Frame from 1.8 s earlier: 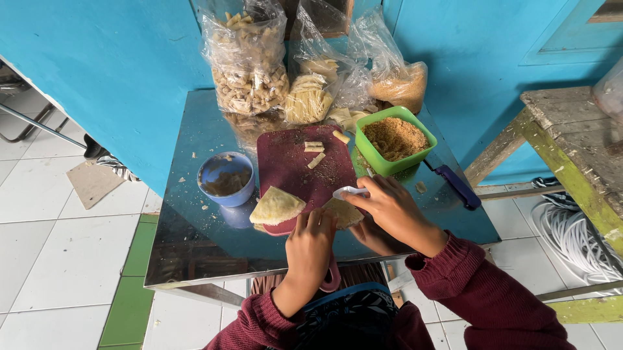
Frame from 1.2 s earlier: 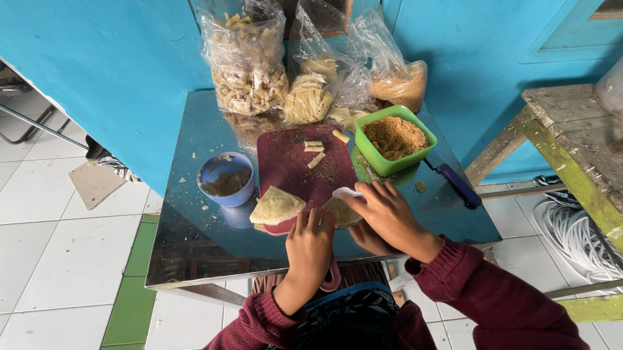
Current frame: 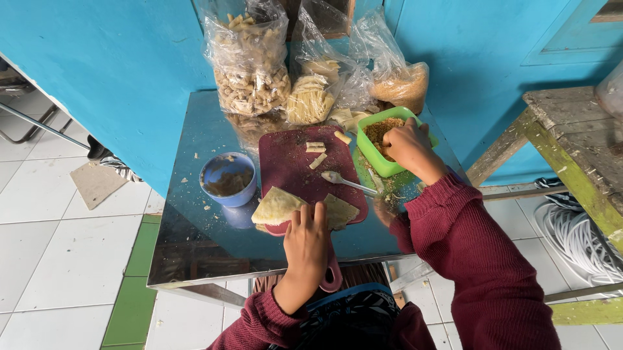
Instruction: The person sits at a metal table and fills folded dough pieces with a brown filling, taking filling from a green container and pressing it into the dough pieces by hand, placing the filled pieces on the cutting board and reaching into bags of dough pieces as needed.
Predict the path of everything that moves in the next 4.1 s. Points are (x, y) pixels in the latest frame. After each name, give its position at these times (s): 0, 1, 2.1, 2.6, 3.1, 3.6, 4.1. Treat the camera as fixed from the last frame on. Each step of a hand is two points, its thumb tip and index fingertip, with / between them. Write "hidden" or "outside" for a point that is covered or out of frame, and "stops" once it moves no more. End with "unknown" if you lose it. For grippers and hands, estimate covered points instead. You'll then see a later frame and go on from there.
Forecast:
thin dough wrapper: (340, 210) (326, 214) (328, 213) (329, 206) (335, 209) (332, 205) (330, 205)
left hand: (320, 221)/(319, 212) (329, 227)/(315, 204) (321, 221)/(321, 211) (327, 211)/(322, 191) (331, 219)/(334, 198) (332, 220)/(332, 199) (331, 221)/(326, 216)
right hand: (388, 151)/(389, 150) (329, 214)/(329, 209) (336, 213)/(332, 205) (343, 212)/(342, 207) (347, 213)/(351, 206) (344, 221)/(339, 213) (340, 226)/(339, 218)

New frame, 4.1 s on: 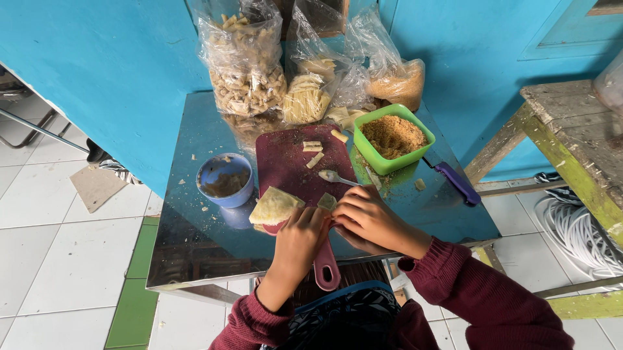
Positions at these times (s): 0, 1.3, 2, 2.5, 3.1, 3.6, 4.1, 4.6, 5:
thin dough wrapper: (327, 204) (327, 201) (327, 197) (319, 195) (301, 154) stops
thin dough wrapper: hidden hidden hidden (289, 204) (286, 205) (274, 199) (307, 202) (338, 204) (337, 207)
left hand: (329, 220)/(323, 215) (324, 213)/(325, 197) (318, 215)/(321, 196) (281, 204)/(281, 188) (287, 225)/(278, 206) (271, 200)/(273, 196) (293, 176)/(293, 178) (342, 228)/(337, 211) (328, 230)/(332, 217)
right hand: (338, 225)/(337, 217) (335, 227)/(333, 210) (337, 217)/(331, 199) (337, 208)/(323, 185) (305, 170)/(307, 167) (305, 209)/(293, 205) (348, 181)/(351, 174) (361, 186)/(345, 178) (350, 202)/(336, 193)

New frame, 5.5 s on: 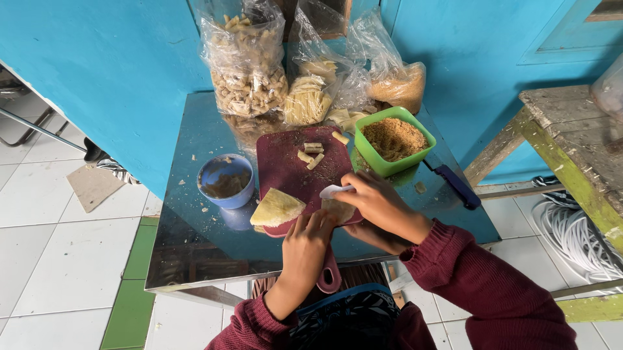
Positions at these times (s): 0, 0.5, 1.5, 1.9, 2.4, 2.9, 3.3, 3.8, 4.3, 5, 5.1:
thin dough wrapper: (338, 209) (333, 208) (332, 208) (322, 210) (323, 208) (332, 205) (333, 206) (328, 205) (325, 203) stops
left hand: (326, 231)/(329, 219) (312, 227)/(321, 213) (316, 218)/(316, 207) (326, 225)/(312, 203) (321, 214)/(314, 195) (326, 211)/(324, 197) (326, 215)/(326, 197) (332, 216)/(324, 200) (329, 232)/(322, 219) (327, 212)/(318, 207) (322, 210)/(319, 207)
right hand: (353, 201)/(335, 194) (350, 188)/(345, 180) (378, 142)/(380, 146) (327, 213)/(327, 209) (331, 211)/(328, 208) (347, 209)/(352, 202) (348, 208)/(352, 199) (338, 208)/(337, 202) (340, 227)/(335, 215) (332, 211)/(332, 208) (332, 211)/(333, 207)

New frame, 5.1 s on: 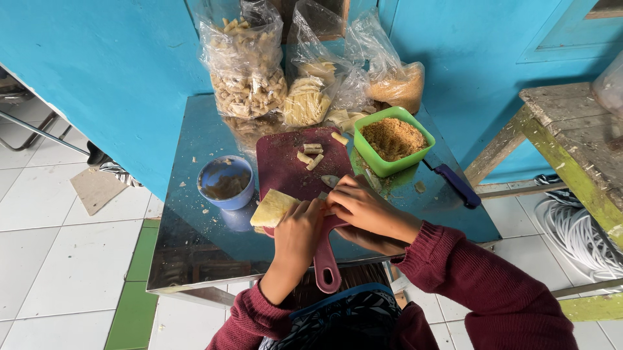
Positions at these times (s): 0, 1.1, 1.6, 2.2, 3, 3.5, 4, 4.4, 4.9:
small white plastic spoon: (332, 181) (332, 181) (332, 181) (332, 181) (332, 181) (332, 181) (332, 181) (337, 188) (346, 174)
thin dough wrapper: (323, 200) (325, 199) (322, 195) (315, 192) (297, 177) (302, 179) stops
thin dough wrapper: hidden hidden hidden (289, 205) (283, 207) (275, 199) (256, 176) (280, 178) (330, 187)
left hand: (322, 210)/(319, 208) (318, 215)/(321, 204) (317, 208)/(317, 189) (285, 224)/(285, 203) (269, 222)/(272, 207) (266, 200)/(265, 195) (242, 181)/(239, 177) (266, 171)/(269, 160) (316, 198)/(320, 192)
right hand: (332, 211)/(333, 207) (336, 224)/(334, 209) (333, 211)/(328, 194) (329, 198)/(323, 185) (303, 177)/(306, 172) (303, 220)/(288, 210) (308, 217)/(289, 211) (346, 192)/(352, 184) (359, 177)/(362, 170)

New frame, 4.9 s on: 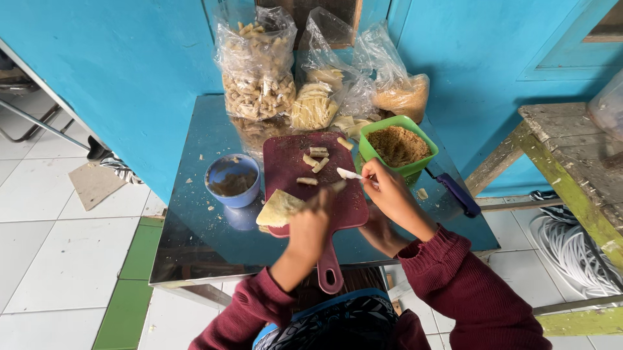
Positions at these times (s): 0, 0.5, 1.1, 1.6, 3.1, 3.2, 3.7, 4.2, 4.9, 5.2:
small white plastic spoon: (354, 175) (338, 187) (341, 183) (347, 175) (356, 180) stops
thin dough wrapper: (334, 190) (331, 204) (330, 204) (331, 203) (333, 208) (333, 208) (326, 209) (327, 207) stops
left hand: (319, 200)/(324, 194) (332, 227)/(341, 209) (333, 229)/(340, 209) (334, 228)/(341, 209) (308, 225)/(307, 213) (308, 225)/(306, 212) (317, 214)/(307, 211) (324, 214)/(311, 212) (327, 210)/(312, 207) (327, 212)/(317, 203)
right hand: (363, 182)/(366, 175) (354, 194)/(337, 191) (351, 199)/(340, 186) (358, 192)/(349, 177) (393, 142)/(393, 143) (379, 148)/(385, 154) (333, 213)/(328, 208) (333, 205)/(331, 202) stops

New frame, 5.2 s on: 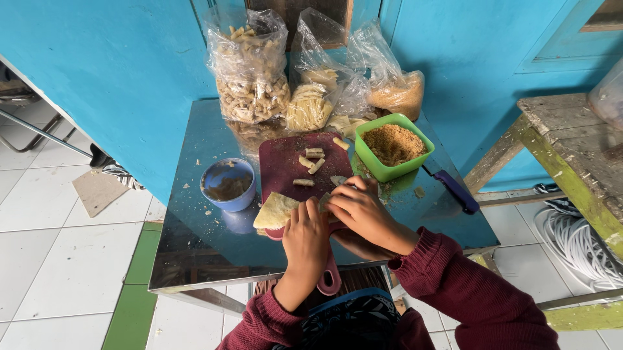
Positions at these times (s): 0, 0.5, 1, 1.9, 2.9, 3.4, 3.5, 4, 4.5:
left hand: (325, 214)/(314, 204) (324, 209)/(319, 209) (328, 215)/(325, 213) (330, 217)/(319, 201) (323, 214)/(317, 213) (326, 207)/(322, 205) (323, 208)/(322, 207) (322, 213)/(324, 204) (317, 216)/(324, 194)
right hand: (331, 210)/(331, 206) (348, 207)/(354, 201) (344, 209)/(350, 202) (340, 210)/(339, 203) (336, 225)/(335, 215) (334, 211)/(335, 204) stops

